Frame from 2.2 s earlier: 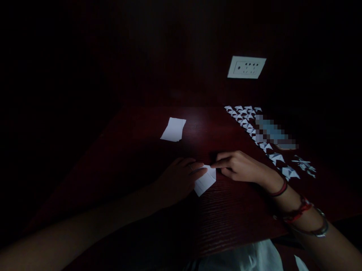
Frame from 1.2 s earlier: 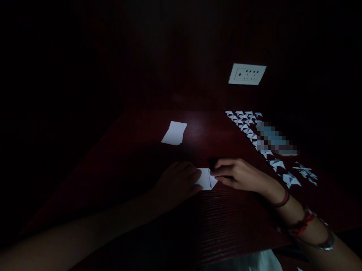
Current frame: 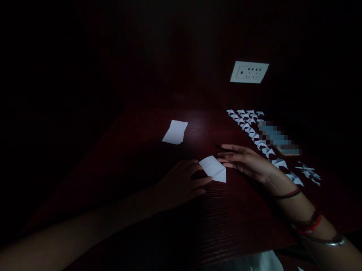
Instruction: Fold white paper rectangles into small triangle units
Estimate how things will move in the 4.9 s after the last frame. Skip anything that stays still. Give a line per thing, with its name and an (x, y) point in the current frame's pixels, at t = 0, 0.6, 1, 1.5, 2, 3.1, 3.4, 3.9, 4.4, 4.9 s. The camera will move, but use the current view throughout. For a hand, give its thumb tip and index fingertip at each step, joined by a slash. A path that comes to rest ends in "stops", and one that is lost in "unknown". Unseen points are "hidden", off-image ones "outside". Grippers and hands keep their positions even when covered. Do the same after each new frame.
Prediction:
white paper piece being folded: (214, 169) (214, 168) (213, 172) (213, 176) stops
left hand: (204, 189)/(213, 180) (203, 188)/(213, 179) (203, 188)/(212, 179) (202, 191)/(214, 181) (205, 198)/(211, 183) stops
right hand: (227, 157)/(222, 145) (220, 162)/(214, 158) (220, 170)/(210, 167) (221, 177)/(210, 176) (222, 177)/(210, 175) (228, 178)/(218, 179) (226, 178)/(219, 180) (231, 180)/(221, 183) (230, 183)/(216, 172) (227, 183)/(214, 173)

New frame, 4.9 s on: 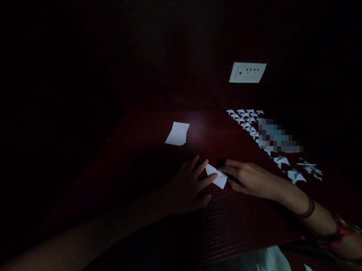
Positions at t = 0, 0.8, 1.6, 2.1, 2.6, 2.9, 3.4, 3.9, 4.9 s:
left hand: (210, 197)/(216, 175) (210, 196)/(215, 171) (211, 199)/(213, 169) (208, 187)/(209, 166) (218, 207)/(220, 185) (212, 199)/(215, 183) (211, 198)/(215, 184) (211, 198)/(214, 185) (209, 194)/(215, 183)
right hand: (231, 181)/(218, 172) (242, 183)/(225, 176) (226, 183)/(219, 182) (225, 183)/(214, 178) (221, 178)/(216, 173) (215, 162)/(211, 156) (212, 167)/(210, 161) (213, 164)/(211, 161) (227, 178)/(221, 182)

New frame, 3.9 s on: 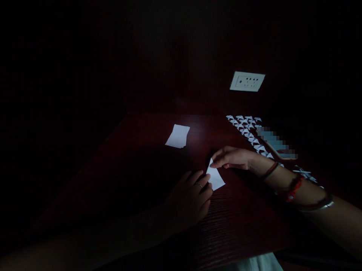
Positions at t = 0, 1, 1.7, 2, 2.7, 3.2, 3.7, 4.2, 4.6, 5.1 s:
white paper piece being folded: (215, 176) (217, 180) (217, 180) (217, 181) (216, 181) (217, 180) (217, 179) (220, 185) (214, 176) (216, 183)
left hand: (210, 201)/(214, 189) (209, 197)/(215, 187) (209, 198)/(215, 186) (208, 198)/(215, 187) (207, 198)/(214, 186) (208, 198)/(214, 186) (209, 198)/(214, 186) (209, 187)/(213, 175) (206, 178)/(209, 178) (206, 183)/(210, 182)
right hand: (213, 167)/(211, 164) (226, 181)/(220, 186) (227, 180)/(220, 183) (223, 179)/(214, 176) (220, 180)/(211, 177) (225, 179)/(216, 176) (230, 172)/(220, 166) (220, 176)/(220, 178) (220, 178)/(218, 177) (224, 182)/(224, 183)

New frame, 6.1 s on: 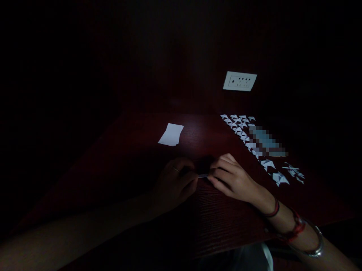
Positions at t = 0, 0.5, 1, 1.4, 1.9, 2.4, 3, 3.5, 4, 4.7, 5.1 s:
left hand: (194, 179)/(197, 178) (193, 178)/(200, 176) (192, 172)/(199, 166) (196, 184)/(204, 180) (197, 187)/(207, 183) (195, 186)/(205, 182) (195, 185)/(204, 181) (196, 187)/(205, 182) (194, 185)/(205, 182) stops
right hand: (212, 180)/(211, 179) (213, 178)/(211, 179) (211, 170)/(213, 174) (212, 182)/(205, 169) (213, 163)/(211, 159) (210, 176)/(207, 166) (211, 170)/(208, 152) (216, 176)/(209, 177) (212, 176)/(206, 176) (220, 174)/(211, 173) (215, 173)/(206, 167)

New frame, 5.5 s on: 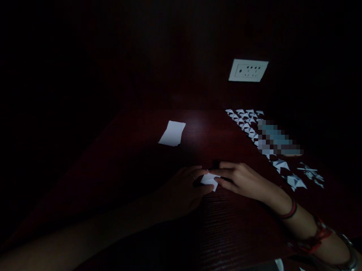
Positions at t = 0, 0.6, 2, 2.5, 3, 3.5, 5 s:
white paper piece being folded: (210, 181) (212, 180) (211, 180) (212, 179) (218, 180) (219, 182) (218, 175)
right hand: (219, 181)/(210, 175) (225, 183)/(216, 178) (220, 180)/(210, 172) (225, 178)/(217, 172) (224, 164)/(225, 170) (222, 183)/(216, 172) (225, 168)/(218, 157)

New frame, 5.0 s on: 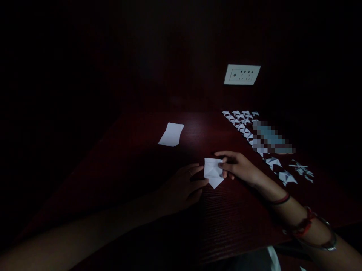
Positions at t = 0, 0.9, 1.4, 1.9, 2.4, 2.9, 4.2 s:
white paper piece being folded: (214, 172) (215, 174) (215, 174) (216, 178) (217, 178) (212, 172) (203, 167)
left hand: (200, 190)/(210, 182) (202, 192)/(214, 184) (200, 193)/(212, 184) (201, 192)/(213, 185) (202, 192)/(217, 180) (202, 177)/(203, 163) (195, 171)/(199, 164)
right hand: (220, 165)/(214, 155) (218, 169)/(213, 165) (216, 167)/(212, 157) (221, 170)/(214, 167) (220, 173)/(215, 169) (221, 173)/(214, 173) (215, 169)/(209, 168)

